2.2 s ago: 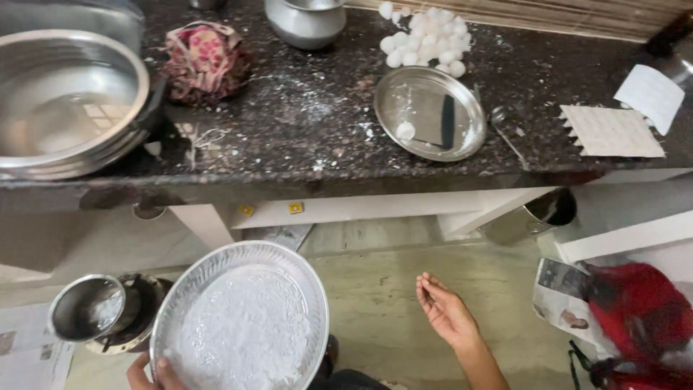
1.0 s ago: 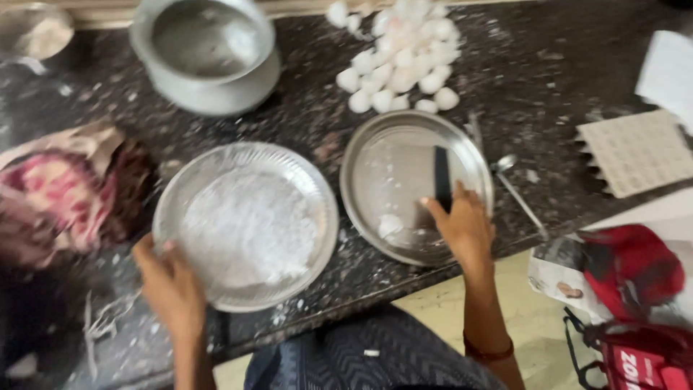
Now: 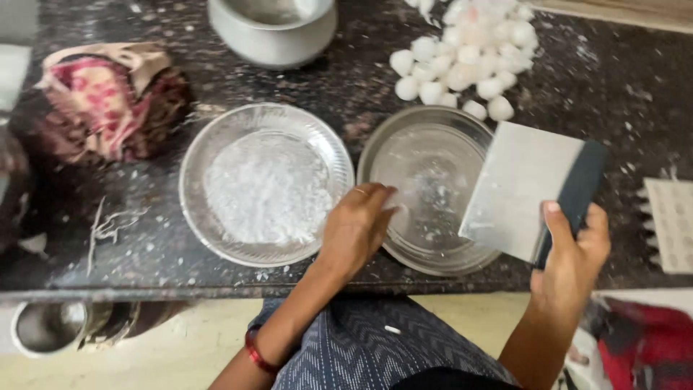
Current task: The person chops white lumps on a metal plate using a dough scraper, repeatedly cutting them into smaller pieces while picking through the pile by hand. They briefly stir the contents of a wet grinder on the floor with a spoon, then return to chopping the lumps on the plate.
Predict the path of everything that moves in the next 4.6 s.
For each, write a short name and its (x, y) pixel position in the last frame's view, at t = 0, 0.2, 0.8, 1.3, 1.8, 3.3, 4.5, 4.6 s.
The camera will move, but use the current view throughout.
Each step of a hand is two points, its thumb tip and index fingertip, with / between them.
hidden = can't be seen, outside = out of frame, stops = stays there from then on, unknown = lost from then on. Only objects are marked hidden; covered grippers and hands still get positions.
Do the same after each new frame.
steel dough scraper with dark handle: (531, 195) (493, 175) (307, 132) (298, 128) (294, 128) (342, 92) (274, 139) (278, 138)
small white lump: (395, 207) (293, 175) (269, 187) (267, 184) (270, 181) (266, 178) hidden hidden
left hand: (388, 212)/(387, 191) (298, 183)/(296, 170) (255, 191)/(244, 187) (251, 190)/(244, 177) (250, 191)/(246, 180) (242, 187)/(241, 175) (236, 186)/(234, 176) (235, 188)/(234, 179)
right hand: (540, 207)/(555, 196) (490, 192)/(525, 165) (287, 153)/(297, 86) (273, 143)/(283, 91) (269, 144)/(278, 93) (279, 127)/(302, 71) (239, 160)/(238, 106) (241, 158)/(240, 105)

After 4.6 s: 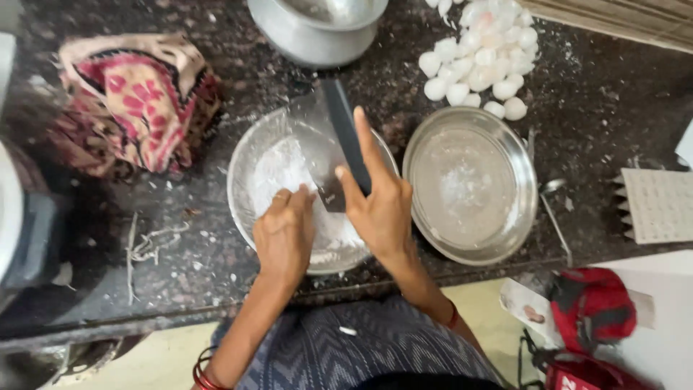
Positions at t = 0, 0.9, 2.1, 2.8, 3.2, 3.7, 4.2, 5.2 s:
steel dough scraper with dark handle: (328, 144) (373, 144) (338, 135) (336, 131) (409, 121) (385, 147) (337, 151) (356, 151)
left hand: (307, 200)/(302, 191) (326, 195)/(318, 189) (324, 193)/(316, 191) (320, 197)/(315, 195) (305, 199)/(313, 182) (323, 203)/(323, 182) (321, 205)/(316, 194) (320, 198)/(314, 190)
right hand: (339, 170)/(365, 118) (382, 170)/(421, 109) (350, 159)/(374, 108) (351, 154)/(368, 97) (416, 151)/(466, 91) (398, 170)/(439, 113) (348, 171)/(360, 124) (370, 168)/(396, 117)

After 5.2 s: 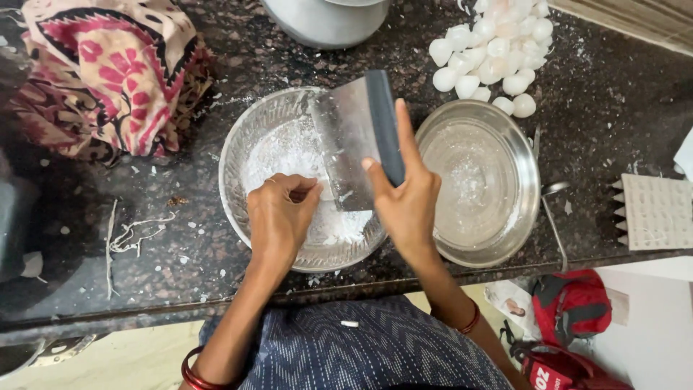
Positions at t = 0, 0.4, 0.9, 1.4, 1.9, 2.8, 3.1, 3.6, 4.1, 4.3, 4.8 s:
steel dough scraper with dark handle: (356, 141) (391, 129) (331, 138) (425, 101) (393, 109) (390, 110) (383, 128) (342, 125) (350, 131) (374, 127) (450, 118)
left hand: (316, 188)/(310, 180) (312, 189)/(308, 183) (312, 184)/(308, 185) (315, 187)/(312, 184) (307, 188)/(302, 178) (298, 196)/(306, 167) (321, 205)/(307, 187) (301, 194)/(289, 185) (299, 200)/(292, 191) (321, 196)/(312, 177) (308, 202)/(318, 183)
right hand: (370, 160)/(401, 107) (397, 154)/(441, 96) (349, 166)/(372, 113) (423, 144)/(499, 92) (403, 147)/(468, 89) (399, 138)/(442, 67) (395, 153)/(437, 87) (352, 165)/(369, 113) (363, 154)/(391, 85) (387, 153)/(431, 80) (448, 151)/(519, 85)

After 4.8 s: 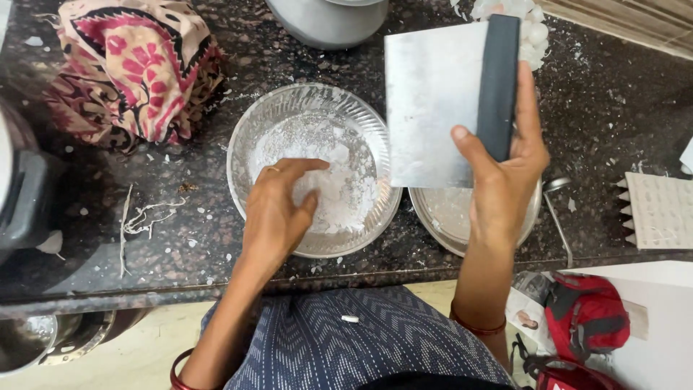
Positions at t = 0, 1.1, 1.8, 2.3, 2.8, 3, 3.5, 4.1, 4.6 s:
steel dough scraper with dark handle: (450, 105) (315, 131) (285, 134) (393, 105) (393, 138) (395, 158) (397, 114) (339, 122) (360, 120)
left hand: (315, 188)/(326, 170) (300, 187)/(296, 181) (269, 173)/(267, 161) (320, 174)/(310, 158) (342, 153)/(348, 147) (345, 150)/(349, 147) (338, 178)/(331, 152) (311, 168)/(305, 152) (330, 160)/(325, 148)
right hand: (449, 136)/(514, 73) (329, 155)/(336, 103) (315, 163)/(305, 124) (407, 131)/(457, 66) (482, 152)/(480, 77) (424, 140)/(439, 93) (417, 132)/(443, 83) (358, 138)/(357, 81) (380, 134)/(414, 62)

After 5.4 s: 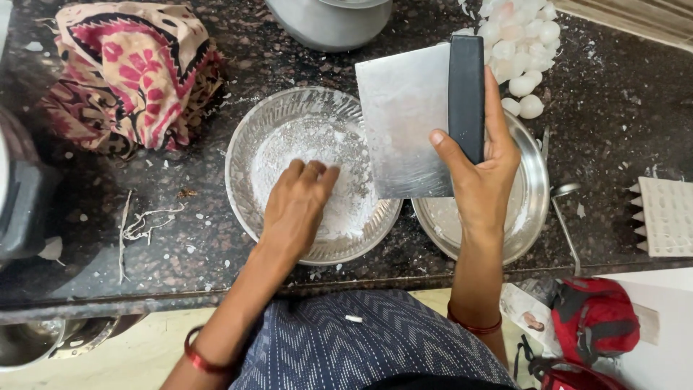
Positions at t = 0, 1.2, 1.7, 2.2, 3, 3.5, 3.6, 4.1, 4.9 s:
steel dough scraper with dark handle: (420, 119) (329, 117) (346, 130) (286, 146) (306, 145) (354, 138) (359, 141) (385, 126) (300, 149)
left hand: (312, 187)/(328, 165) (281, 185)/(279, 161) (289, 188)/(281, 187) (259, 183)/(254, 180) (267, 184)/(262, 179) (328, 188)/(322, 180) (328, 190)/(324, 180) (304, 200)/(311, 171) (261, 188)/(256, 171)
right hand: (433, 133)/(483, 72) (349, 132)/(352, 77) (366, 146)/(390, 82) (309, 165)/(298, 109) (329, 154)/(327, 94) (375, 151)/(411, 81) (380, 150)/(415, 81) (398, 144)/(437, 80) (320, 164)/(321, 113)

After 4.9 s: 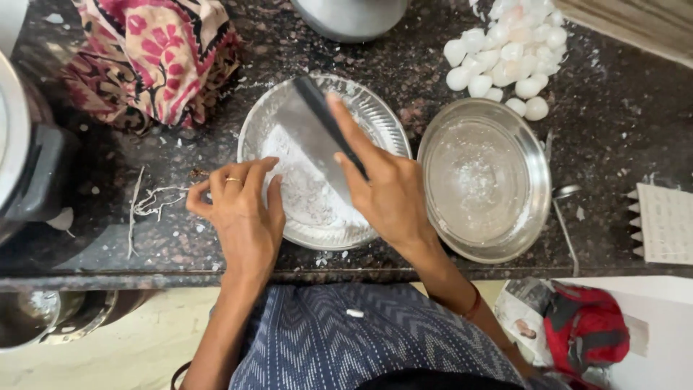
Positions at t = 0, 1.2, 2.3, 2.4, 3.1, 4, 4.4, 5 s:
steel dough scraper with dark handle: (321, 139) (397, 124) (442, 92) (424, 86) (356, 123) (474, 76) (591, 90) (645, 162)
left hand: (278, 178)/(273, 160) (351, 182)/(346, 167) (361, 178)/(360, 160) (353, 181)/(352, 164) (324, 185)/(324, 166) (364, 168)/(359, 146) (426, 160)/(428, 136) (525, 66)/(536, 45)
right hand: (338, 155)/(345, 104) (415, 139)/(459, 72) (455, 115)/(511, 61) (435, 109)/(486, 58) (374, 132)/(380, 82) (498, 78)/(545, 21) (606, 106)/(652, 64) (660, 170)/(661, 158)

